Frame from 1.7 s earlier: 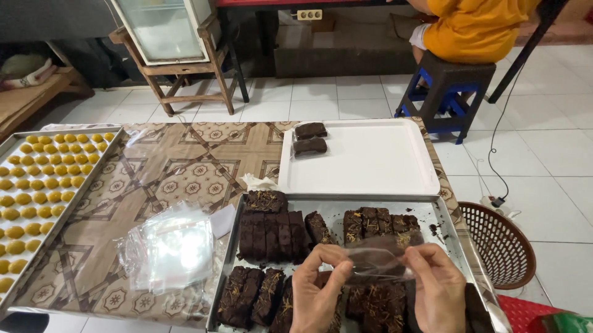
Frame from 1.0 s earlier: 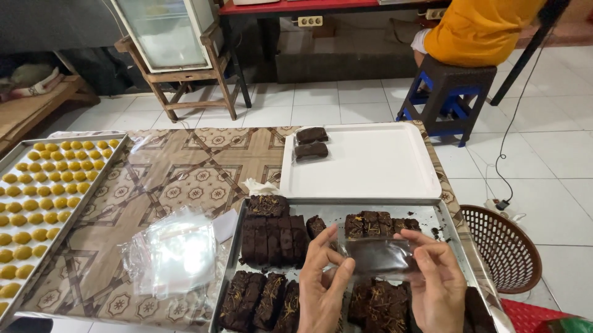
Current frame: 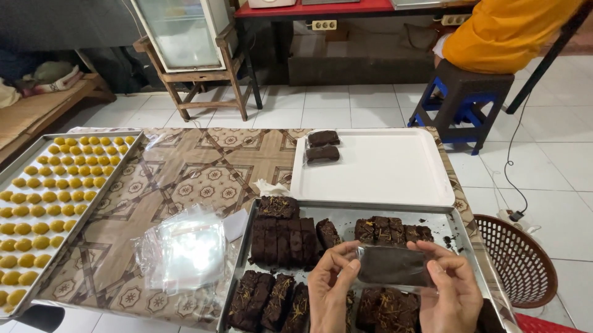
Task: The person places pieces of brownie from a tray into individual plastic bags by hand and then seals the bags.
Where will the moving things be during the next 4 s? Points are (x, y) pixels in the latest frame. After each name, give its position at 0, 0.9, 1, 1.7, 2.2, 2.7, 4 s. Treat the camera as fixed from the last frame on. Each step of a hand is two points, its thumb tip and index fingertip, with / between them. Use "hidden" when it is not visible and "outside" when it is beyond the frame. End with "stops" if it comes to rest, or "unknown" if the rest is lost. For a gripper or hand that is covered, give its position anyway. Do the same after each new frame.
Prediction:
brownie slice in a clear bag: (392, 265) (394, 267) (395, 267) (394, 271) (404, 276) (399, 282) (381, 287)
left hand: (356, 258)/(354, 269) (355, 263)/(349, 276) (357, 263)/(352, 274) (352, 258)/(351, 274) (363, 276)/(363, 247) (363, 264)/(386, 265) (355, 255)/(357, 273)
right hand: (433, 264)/(434, 270) (439, 266)/(438, 269) (440, 265)/(440, 267) (432, 267)/(435, 276) (443, 269)/(449, 275) (437, 269)/(441, 277) (388, 308)/(386, 251)

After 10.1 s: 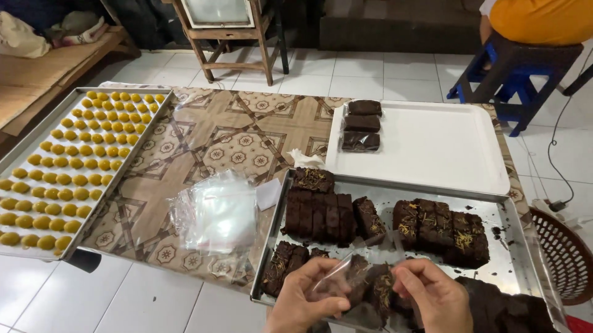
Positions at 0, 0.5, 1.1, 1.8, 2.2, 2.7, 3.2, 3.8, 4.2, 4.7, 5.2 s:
clear plastic bag: (345, 276) (371, 306) (383, 298) (390, 312) (386, 322) (375, 306) (365, 307) (372, 309) (369, 283) (372, 301) (380, 296)
left hand: (349, 297)/(347, 273) (340, 275)/(347, 297) (360, 285)/(361, 297) (373, 296)/(358, 314) (371, 310)/(359, 315) (363, 308)/(344, 246) (353, 292)/(360, 258) (326, 283)/(348, 246) (332, 270)/(345, 246) (333, 282)/(351, 235) (344, 279)/(355, 244)
right hand: (402, 271)/(393, 278) (386, 291)/(400, 300) (418, 278)/(403, 283) (404, 290)/(433, 306) (408, 316)/(387, 307) outside/(353, 306) (350, 322)/(340, 295) (360, 321)/(353, 279) (360, 330)/(347, 286) (333, 329)/(333, 268) outside/(351, 287)

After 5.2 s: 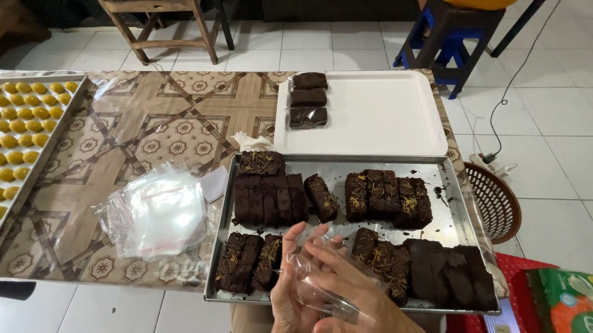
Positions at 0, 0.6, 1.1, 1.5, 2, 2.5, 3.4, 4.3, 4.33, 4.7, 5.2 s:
clear plastic bag: (329, 275) (320, 272) (288, 269) (275, 274) (277, 270) (279, 270) (286, 269) stops
brownie slice with cheese topping: (356, 197) (356, 197) (356, 197) (356, 197) (356, 197) (356, 197) (356, 197) (342, 202) (339, 202) (332, 200) (334, 197)
left hand: (291, 264)/(304, 225) (281, 253)/(288, 230) (247, 251)/(259, 229) (227, 259)/(241, 234) (231, 256)/(244, 231) (233, 254)/(246, 232) (241, 250)/(254, 229) (237, 251)/(251, 230) (237, 251)/(251, 230) (236, 251)/(249, 230) (240, 251)/(255, 228)
right hand: (317, 323)/(300, 270) (306, 330)/(300, 258) (372, 275)/(357, 260) (338, 226)/(317, 169) (337, 224)/(306, 169) (328, 224)/(295, 175) (354, 232)/(326, 170) (350, 221)/(315, 170) (348, 221)/(312, 170) (339, 221)/(301, 174) (372, 225)/(351, 162)

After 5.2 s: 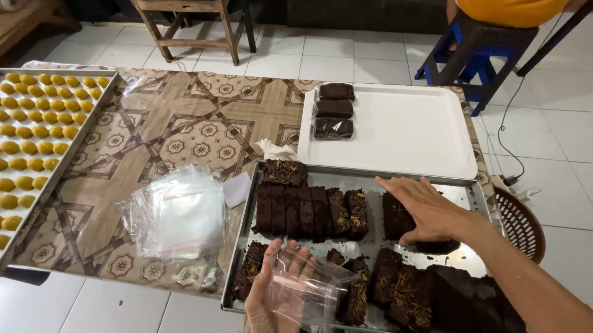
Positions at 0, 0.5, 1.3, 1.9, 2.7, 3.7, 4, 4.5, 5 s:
brownie slice with cheese topping: (394, 216) (393, 219) (389, 218) (376, 221) stops
brownie slice with cheese topping: (416, 203) (416, 203) (416, 203) (416, 203) (407, 222) (395, 224) (393, 225) (393, 219) (393, 219)
brownie slice with cheese topping: (436, 221) (436, 221) (436, 221) (436, 221) (436, 221) (436, 221) (436, 221) (436, 221) (425, 229)
right hand: (395, 247)/(377, 180) (396, 242)/(370, 187) (391, 241)/(366, 183) (373, 249)/(353, 188) (412, 245)/(386, 190) (394, 244)/(368, 191) (389, 248)/(366, 189) (427, 261)/(409, 193) (429, 253)/(404, 194)

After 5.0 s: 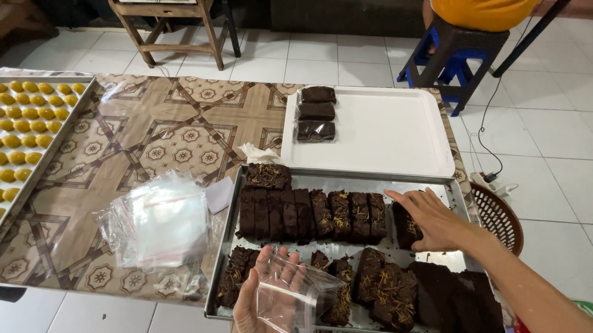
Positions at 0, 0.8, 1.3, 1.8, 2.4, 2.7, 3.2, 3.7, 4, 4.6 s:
clear plastic bag: (290, 293) (291, 291) (287, 292) (298, 291) (294, 288) (295, 286) (299, 284) (305, 283) (311, 270) (330, 281)
dark brownie slice: (421, 211) (421, 211) (421, 211) (427, 223) (427, 221) (437, 213) (439, 198) (446, 191) (453, 231) (383, 280)
left hand: (251, 269)/(269, 248) (251, 268)/(269, 248) (249, 266)/(265, 248) (260, 263)/(276, 245) (256, 263)/(273, 245) (257, 261)/(274, 243) (261, 260)/(279, 242) (265, 261)/(280, 239) (269, 251)/(271, 227) (303, 276)/(288, 228)
right hand: (413, 250)/(387, 192) (405, 247)/(386, 185) (403, 244)/(398, 179) (417, 230)/(437, 198) (423, 240)/(442, 219) (439, 224)/(451, 211) (444, 204)/(464, 200) (450, 199)/(476, 196) (466, 231)/(469, 243) (403, 275)/(390, 283)

